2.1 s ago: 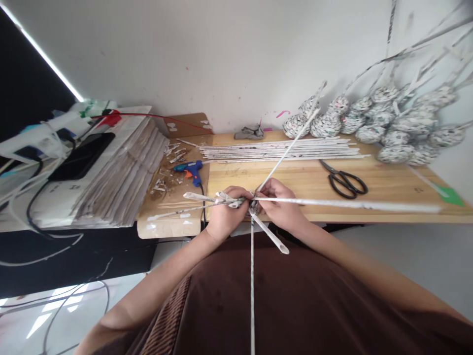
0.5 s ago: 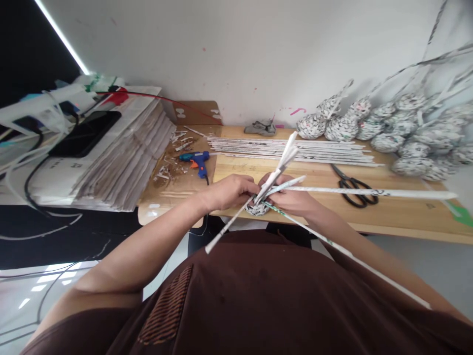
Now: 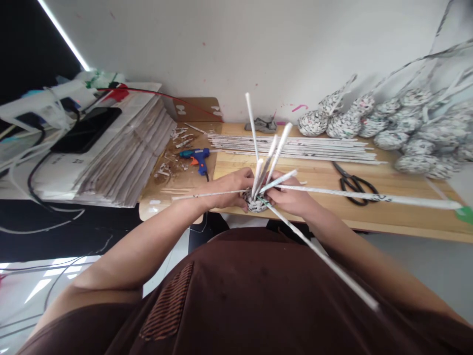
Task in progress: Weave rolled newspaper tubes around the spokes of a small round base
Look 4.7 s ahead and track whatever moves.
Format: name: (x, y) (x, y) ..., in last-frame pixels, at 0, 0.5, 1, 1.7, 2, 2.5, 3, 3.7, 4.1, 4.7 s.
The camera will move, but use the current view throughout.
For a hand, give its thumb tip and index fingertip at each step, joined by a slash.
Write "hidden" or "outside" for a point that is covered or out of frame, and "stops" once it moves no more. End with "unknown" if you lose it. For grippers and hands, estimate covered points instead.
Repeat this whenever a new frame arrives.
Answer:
woven newspaper base with tube spokes: (256, 201) (257, 204) (258, 206) (258, 210) (258, 211) (258, 207) stops
left hand: (248, 207)/(261, 198) (260, 200)/(259, 200) (251, 205)/(255, 204) (254, 200)/(256, 193) (252, 199)/(253, 200) (254, 202)/(251, 201) (256, 202)/(255, 201) (255, 200)/(251, 200) (254, 201)/(250, 203) (258, 203)/(255, 204)
right hand: (265, 188)/(261, 188) (261, 189)/(257, 190) (260, 194)/(258, 193) (260, 196)/(261, 198) (262, 198)/(261, 197) (264, 205)/(261, 204) (267, 202)/(263, 204) (265, 204)/(263, 202) (264, 211)/(260, 204) (261, 194)/(256, 194)

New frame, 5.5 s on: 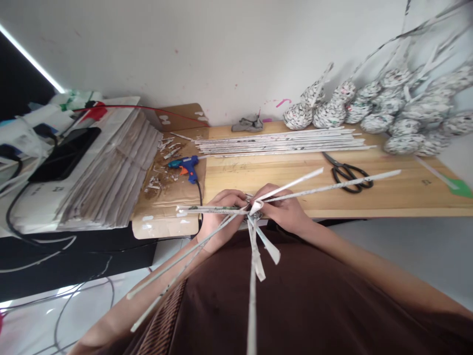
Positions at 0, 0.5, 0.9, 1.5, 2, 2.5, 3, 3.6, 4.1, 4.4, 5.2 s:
woven newspaper base with tube spokes: (253, 209) (250, 210) (249, 211) (252, 213) (254, 211) (252, 214) (253, 220) (259, 221) (257, 214) (253, 206) (254, 209)
left hand: (250, 207)/(249, 210) (244, 203)/(244, 198) (242, 202)/(245, 201) (250, 210)/(253, 209) (250, 207)/(252, 211) (249, 208)/(254, 208) (252, 208)/(254, 208) (258, 212)/(255, 214) unknown
right hand: (253, 203)/(255, 204) (258, 203)/(259, 208) (256, 205)/(250, 205) (257, 204)/(249, 204) (262, 204)/(249, 208) (259, 210)/(250, 211) (255, 210)/(247, 210) (266, 207)/(255, 204) (264, 202)/(260, 206) (262, 205)/(262, 203) (252, 201)/(253, 197)

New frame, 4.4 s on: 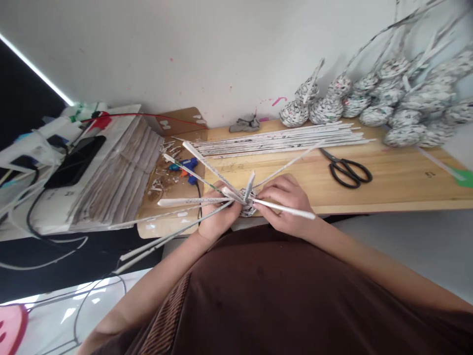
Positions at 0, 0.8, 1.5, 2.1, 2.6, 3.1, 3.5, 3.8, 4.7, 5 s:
left hand: (241, 196)/(237, 202) (242, 200)/(245, 200) (241, 198)/(246, 190) (247, 205)/(245, 202) (248, 193)/(247, 191) (249, 198)/(245, 187) (249, 199)/(245, 200) (245, 201)/(242, 202) (247, 198)/(244, 192) (243, 199)/(245, 197)
right hand: (256, 203)/(256, 201) (247, 199)/(249, 196) (253, 190)/(252, 190) (252, 192)/(251, 192) (254, 193)/(252, 192) (254, 194)/(251, 194) (253, 199)/(250, 197) (253, 197)/(253, 200) (249, 203)/(245, 203) (253, 196)/(256, 196)

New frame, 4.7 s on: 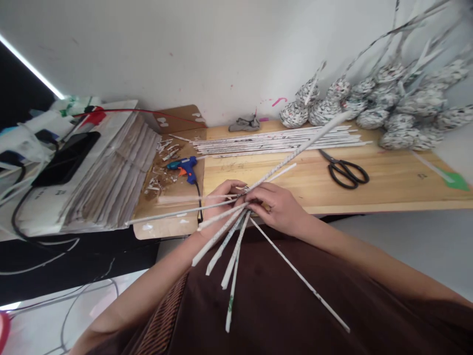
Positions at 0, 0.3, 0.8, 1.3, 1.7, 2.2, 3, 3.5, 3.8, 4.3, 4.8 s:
left hand: (249, 198)/(246, 192) (245, 199)/(246, 197) (246, 203)/(253, 200) (244, 198)/(248, 201) (241, 197)/(243, 198) (242, 200)/(246, 199) (243, 201)/(247, 199) (246, 200)/(247, 199) (246, 201)/(246, 192) (244, 202)/(248, 202) (248, 203)/(247, 205)
right hand: (251, 204)/(247, 203) (255, 196)/(258, 197) (256, 190)/(258, 194) (252, 195)/(257, 193) (257, 205)/(248, 191) (262, 199)/(256, 199) (256, 204)/(254, 205) (258, 195)/(255, 194) (255, 196)/(246, 199) (251, 195)/(243, 203) (256, 198)/(251, 194)

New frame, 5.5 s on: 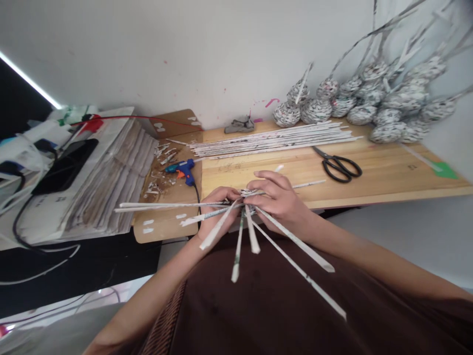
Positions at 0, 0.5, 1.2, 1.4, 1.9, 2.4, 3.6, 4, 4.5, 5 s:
left hand: (244, 200)/(240, 203) (245, 203)/(243, 207) (234, 201)/(242, 195) (236, 200)/(242, 195) (240, 199)/(243, 196) (247, 207)/(253, 204) (244, 200)/(245, 201) (236, 193)/(238, 191) (242, 197)/(243, 197) (243, 198)/(242, 198)
right hand: (254, 205)/(245, 203) (250, 197)/(249, 201) (256, 192)/(257, 188) (248, 194)/(246, 194) (250, 185)/(252, 189) (243, 185)/(251, 189) (252, 186)/(244, 178) (252, 196)/(248, 193) (239, 193)/(240, 190) (245, 198)/(248, 200)

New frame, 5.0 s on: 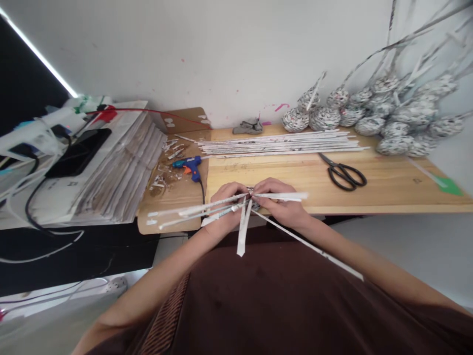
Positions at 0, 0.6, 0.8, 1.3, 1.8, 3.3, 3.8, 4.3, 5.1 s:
left hand: (249, 198)/(248, 198) (245, 196)/(249, 193) (244, 196)/(248, 192) (244, 195)/(247, 190) (246, 195)/(248, 193) (242, 198)/(248, 195) (247, 193)/(248, 193) (250, 214)/(252, 195) (245, 200)/(243, 197)

